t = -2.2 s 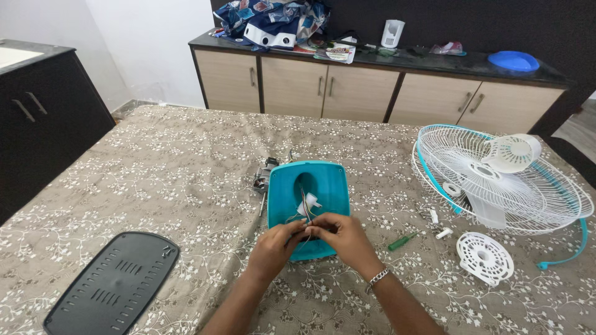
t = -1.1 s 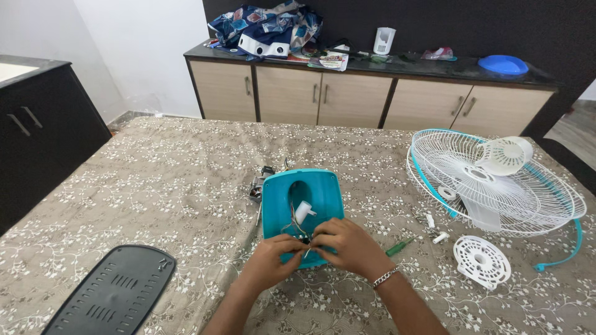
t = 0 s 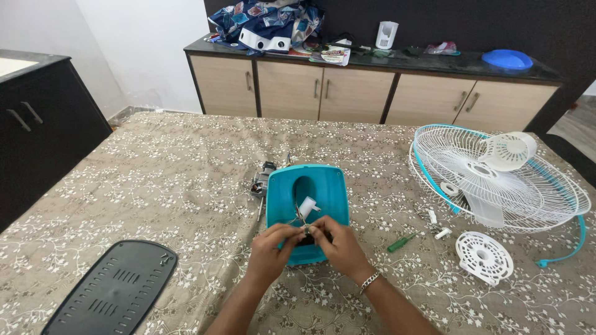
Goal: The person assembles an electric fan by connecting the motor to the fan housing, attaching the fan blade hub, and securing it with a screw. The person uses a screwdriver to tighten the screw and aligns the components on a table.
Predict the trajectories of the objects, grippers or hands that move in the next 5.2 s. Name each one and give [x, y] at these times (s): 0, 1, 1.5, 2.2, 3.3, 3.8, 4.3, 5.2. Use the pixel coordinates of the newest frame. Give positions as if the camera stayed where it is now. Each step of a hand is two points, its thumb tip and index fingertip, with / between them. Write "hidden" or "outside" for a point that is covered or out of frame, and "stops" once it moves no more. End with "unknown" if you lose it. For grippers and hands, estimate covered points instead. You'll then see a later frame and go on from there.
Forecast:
left hand: [297, 236]/[299, 230] [304, 242]/[306, 235] [298, 231]/[299, 224] [292, 228]/[288, 223] [299, 232]/[302, 227] [297, 239]/[298, 223] [287, 226]/[287, 220] [303, 241]/[299, 234]
right hand: [313, 231]/[313, 232] [311, 236]/[308, 233] [313, 238]/[313, 232] [314, 237]/[316, 234] [306, 261]/[312, 254] [315, 240]/[314, 237] [319, 242]/[310, 231] [313, 237]/[305, 228]

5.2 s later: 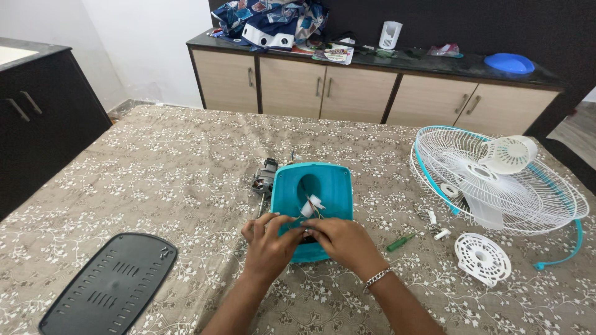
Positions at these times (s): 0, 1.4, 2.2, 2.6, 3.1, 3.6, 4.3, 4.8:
left hand: [302, 237]/[299, 230] [289, 237]/[294, 225] [286, 224]/[291, 216] [300, 233]/[303, 221] [300, 235]/[305, 227] [295, 240]/[297, 237] [284, 225]/[283, 221] [284, 227]/[280, 229]
right hand: [313, 233]/[305, 223] [301, 233]/[308, 233] [305, 234]/[310, 224] [318, 223]/[317, 219] [309, 240]/[310, 232] [321, 243]/[322, 241] [303, 247]/[299, 241] [312, 231]/[317, 227]

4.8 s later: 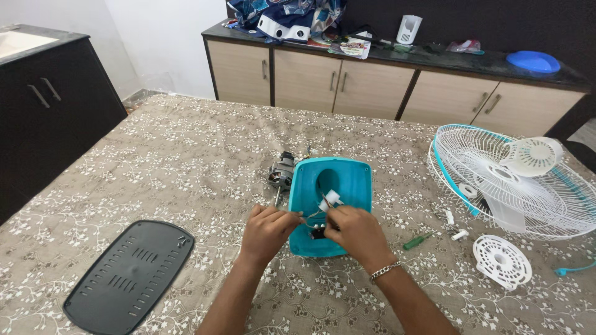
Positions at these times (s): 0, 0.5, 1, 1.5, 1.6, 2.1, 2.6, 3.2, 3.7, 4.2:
left hand: [300, 221]/[297, 224] [303, 223]/[301, 218] [300, 222]/[304, 213] [299, 224]/[300, 217] [299, 226]/[303, 219] [300, 222]/[301, 215] [301, 222]/[304, 214] [309, 228]/[311, 221] [316, 239]/[321, 234] [307, 231]/[311, 226]
right hand: [328, 227]/[333, 223] [316, 223]/[322, 220] [320, 221]/[321, 224] [315, 227]/[321, 226] [314, 232]/[325, 222] [339, 225]/[324, 220] [330, 238]/[319, 230] [329, 232]/[322, 221] [327, 232]/[323, 226] [338, 220]/[335, 221]

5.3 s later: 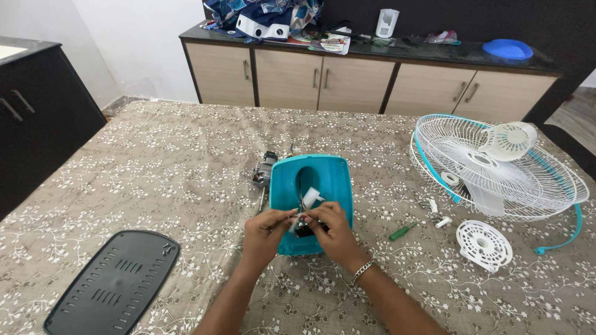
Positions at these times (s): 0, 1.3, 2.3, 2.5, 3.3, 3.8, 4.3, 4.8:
left hand: [291, 220]/[294, 210] [297, 223]/[296, 221] [302, 228]/[301, 214] [297, 227]/[294, 213] [280, 210]/[262, 194] [277, 212]/[270, 198] [279, 210]/[271, 198] [295, 219]/[294, 212]
right hand: [308, 221]/[304, 217] [310, 229]/[305, 221] [311, 220]/[307, 217] [312, 223]/[306, 220] [311, 229]/[308, 225] [311, 233]/[306, 230] [318, 225]/[317, 222] [314, 227]/[308, 218]

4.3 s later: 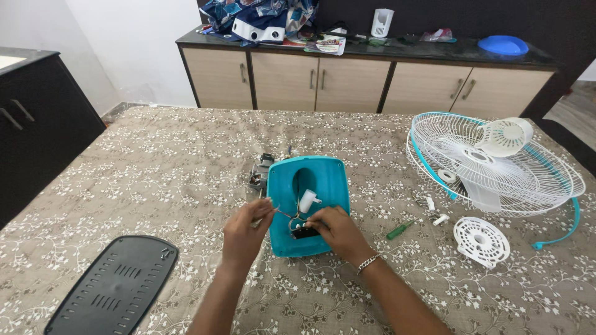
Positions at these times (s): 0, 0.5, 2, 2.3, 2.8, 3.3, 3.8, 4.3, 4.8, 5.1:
left hand: [273, 211]/[265, 200] [289, 219]/[288, 213] [270, 211]/[275, 205] [290, 226]/[297, 218] [291, 226]/[291, 219] [286, 225]/[290, 223] [283, 221]/[286, 200] [291, 228]/[292, 206] [296, 223]/[290, 217] [292, 219]/[281, 210]
right hand: [314, 225]/[313, 222] [310, 228]/[303, 218] [302, 221]/[300, 216] [303, 214]/[298, 211] [302, 225]/[304, 221] [300, 223]/[299, 219] [300, 225]/[300, 221] [303, 228]/[302, 226] [306, 222]/[303, 218] [305, 225]/[303, 220]

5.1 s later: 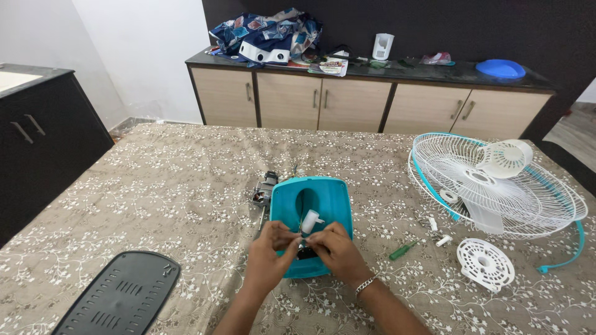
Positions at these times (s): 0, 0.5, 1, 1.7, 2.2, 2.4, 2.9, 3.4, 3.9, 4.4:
left hand: [298, 241]/[287, 231] [294, 241]/[282, 221] [293, 247]/[281, 223] [288, 244]/[283, 215] [267, 238]/[275, 214] [269, 246]/[284, 224] [276, 238]/[278, 240] [270, 234]/[274, 234] [275, 240]/[283, 233] [273, 234]/[279, 234]

